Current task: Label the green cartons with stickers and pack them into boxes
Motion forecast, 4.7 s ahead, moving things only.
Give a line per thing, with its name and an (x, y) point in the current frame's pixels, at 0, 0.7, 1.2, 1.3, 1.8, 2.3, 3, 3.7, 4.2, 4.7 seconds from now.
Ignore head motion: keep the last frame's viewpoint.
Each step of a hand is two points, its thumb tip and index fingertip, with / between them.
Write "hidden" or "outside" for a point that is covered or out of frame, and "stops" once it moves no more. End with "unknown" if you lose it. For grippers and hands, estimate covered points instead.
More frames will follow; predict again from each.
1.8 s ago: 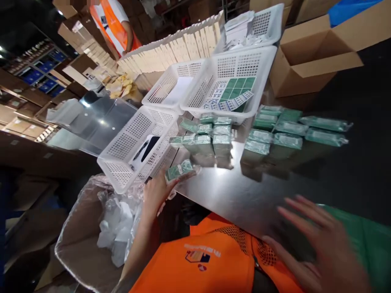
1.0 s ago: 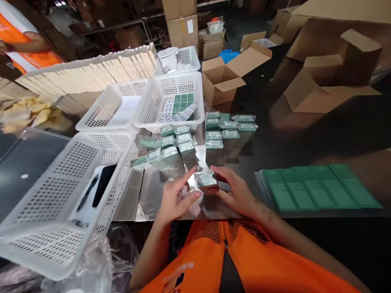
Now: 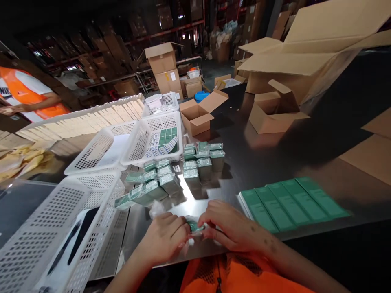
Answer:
green carton: (194, 225) (191, 211) (192, 206) (192, 206) (198, 209) (225, 202) (231, 210) (246, 216) (242, 210) (242, 210)
green carton: (192, 179) (192, 179) (192, 179) (192, 179) (192, 179) (192, 179) (192, 179) (192, 179) (192, 179) (193, 192)
crumpled clear plastic wrap: (188, 242) (184, 232) (186, 229) (186, 229) (192, 239) (199, 246) (177, 240) (196, 240) hidden hidden
left hand: (184, 228)/(186, 234) (177, 220)/(184, 221) (183, 217)/(187, 220) (186, 220)/(187, 223) (191, 230)/(192, 234) (182, 246)/(191, 236) (177, 242)/(177, 251) (205, 231)/(198, 234) unknown
right hand: (204, 231)/(203, 231) (198, 222)/(199, 220) (192, 222)/(199, 223) (192, 226)/(199, 226) (199, 219)/(206, 197) (231, 203)/(219, 184) (240, 231)/(229, 210) (253, 234)/(235, 215) (219, 208)/(216, 190) (195, 197)/(193, 187)

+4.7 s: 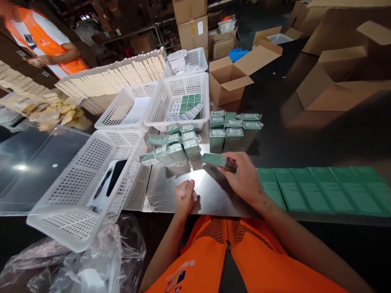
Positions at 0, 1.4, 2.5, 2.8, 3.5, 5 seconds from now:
green carton: (218, 161) (223, 190) (225, 192) (224, 192) (216, 192) (264, 188)
crumpled clear plastic wrap: hidden (214, 212) (213, 213) (214, 216) (205, 216) (239, 209)
right hand: (222, 165)/(221, 156) (232, 200)/(232, 198) (227, 204)/(235, 203) (223, 204)/(234, 203) (217, 205)/(232, 200) (250, 192)/(247, 173)

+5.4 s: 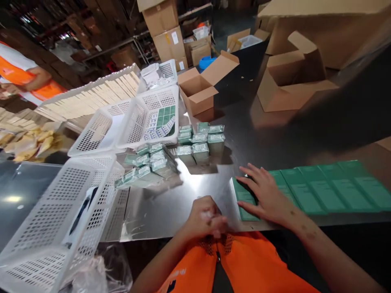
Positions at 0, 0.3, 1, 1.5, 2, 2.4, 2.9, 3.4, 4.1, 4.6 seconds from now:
green carton: (201, 154) (201, 154) (186, 197) (196, 206) (201, 227) (203, 212) (200, 207) (202, 208) (197, 207) (198, 205)
crumpled clear plastic wrap: (210, 220) (191, 208) (181, 219) (182, 228) (183, 252) (194, 244) (191, 237) (195, 239) (187, 234) (192, 227)
left hand: (226, 214)/(209, 218) (191, 200)/(195, 190) (187, 204)/(185, 189) (197, 220)/(193, 200) (198, 249)/(195, 241) (190, 216)/(189, 218) (192, 223)/(194, 217) (193, 226)/(192, 225) (198, 225)/(199, 221) (198, 221)/(202, 218)
right hand: (238, 197)/(236, 178) (209, 165)/(205, 147) (198, 212)/(199, 199) (202, 211)/(192, 210) (205, 247)/(209, 235) (204, 221)/(214, 217) (200, 220)/(212, 218) (204, 217)/(215, 219) (198, 223)/(210, 212) (200, 224)/(206, 198)

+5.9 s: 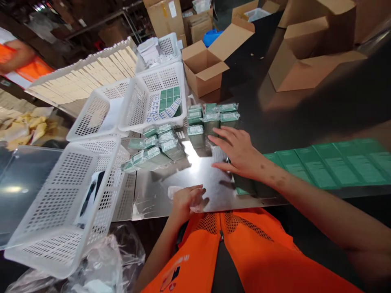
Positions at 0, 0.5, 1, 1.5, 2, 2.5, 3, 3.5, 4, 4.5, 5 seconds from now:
green carton: (196, 136) (196, 156) (198, 186) (215, 194) (218, 186) (213, 186) (211, 185) (210, 189) (209, 185) stops
crumpled clear plastic wrap: (197, 204) (184, 204) (190, 198) (186, 204) (205, 211) (210, 216) (201, 209) (203, 213) (203, 208) (200, 209) (198, 208)
left hand: (202, 199)/(204, 193) (184, 189)/(191, 179) (203, 190)/(196, 173) (198, 193)/(188, 198) (212, 194)/(215, 185) (218, 201)/(216, 197) (209, 196)/(207, 189) (214, 215)/(205, 198) (207, 192)/(202, 187) (207, 193)/(203, 193) (205, 198)/(200, 189)
right hand: (213, 163)/(208, 140) (204, 162)/(204, 141) (206, 190)/(202, 188) (221, 195)/(222, 198) (227, 157)/(224, 165) (220, 185)/(212, 184) (215, 184)/(209, 182) (214, 190)/(202, 185) (222, 200)/(224, 192) (221, 196)/(214, 194) (216, 197)/(210, 173)

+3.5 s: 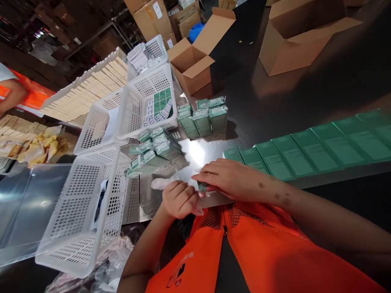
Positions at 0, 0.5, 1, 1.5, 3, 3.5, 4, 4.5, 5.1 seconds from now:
green carton: (204, 186) (203, 181) (203, 181) (200, 180) (202, 181) (220, 170) (223, 173) (208, 171) (208, 171)
crumpled clear plastic wrap: (197, 209) (198, 204) (196, 206) (194, 205) (193, 203) (193, 193) (213, 203) (204, 197) (171, 207)
left hand: (206, 210)/(199, 195) (201, 188)/(196, 184) (202, 190)/(198, 190) (201, 194)/(195, 186) (192, 184)/(195, 195) (179, 193)/(180, 204) (214, 196)/(206, 204) (197, 190)/(200, 187) (169, 191)/(164, 208)
right hand: (208, 186)/(195, 183) (216, 195)/(217, 187) (217, 191)/(211, 190) (212, 192)/(204, 170) (200, 188)/(200, 176) (214, 147)/(209, 149) (222, 179)/(212, 159) (204, 199)/(197, 183) (212, 133)/(208, 116)

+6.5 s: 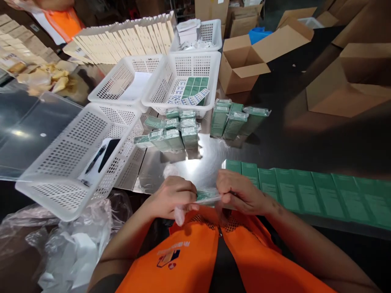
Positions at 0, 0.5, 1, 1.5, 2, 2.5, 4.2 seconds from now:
green carton: (206, 196) (210, 183) (201, 176) (198, 174) (205, 177) (225, 178) hidden
green carton: (190, 138) (190, 138) (190, 138) (190, 138) (190, 138) (190, 138) (193, 154)
crumpled clear plastic wrap: (180, 214) (191, 205) (185, 196) (184, 190) (189, 190) (205, 189) hidden
left hand: (200, 208)/(194, 207) (192, 184)/(197, 189) (193, 186)/(196, 184) (195, 181)/(191, 182) (199, 182)/(196, 182) (202, 186)/(209, 182) unknown
right hand: (226, 200)/(225, 202) (217, 202)/(223, 194) (208, 188)/(208, 190) (203, 182)/(208, 172) (200, 185)/(216, 177) (222, 178)/(226, 171) (201, 159)/(199, 142)

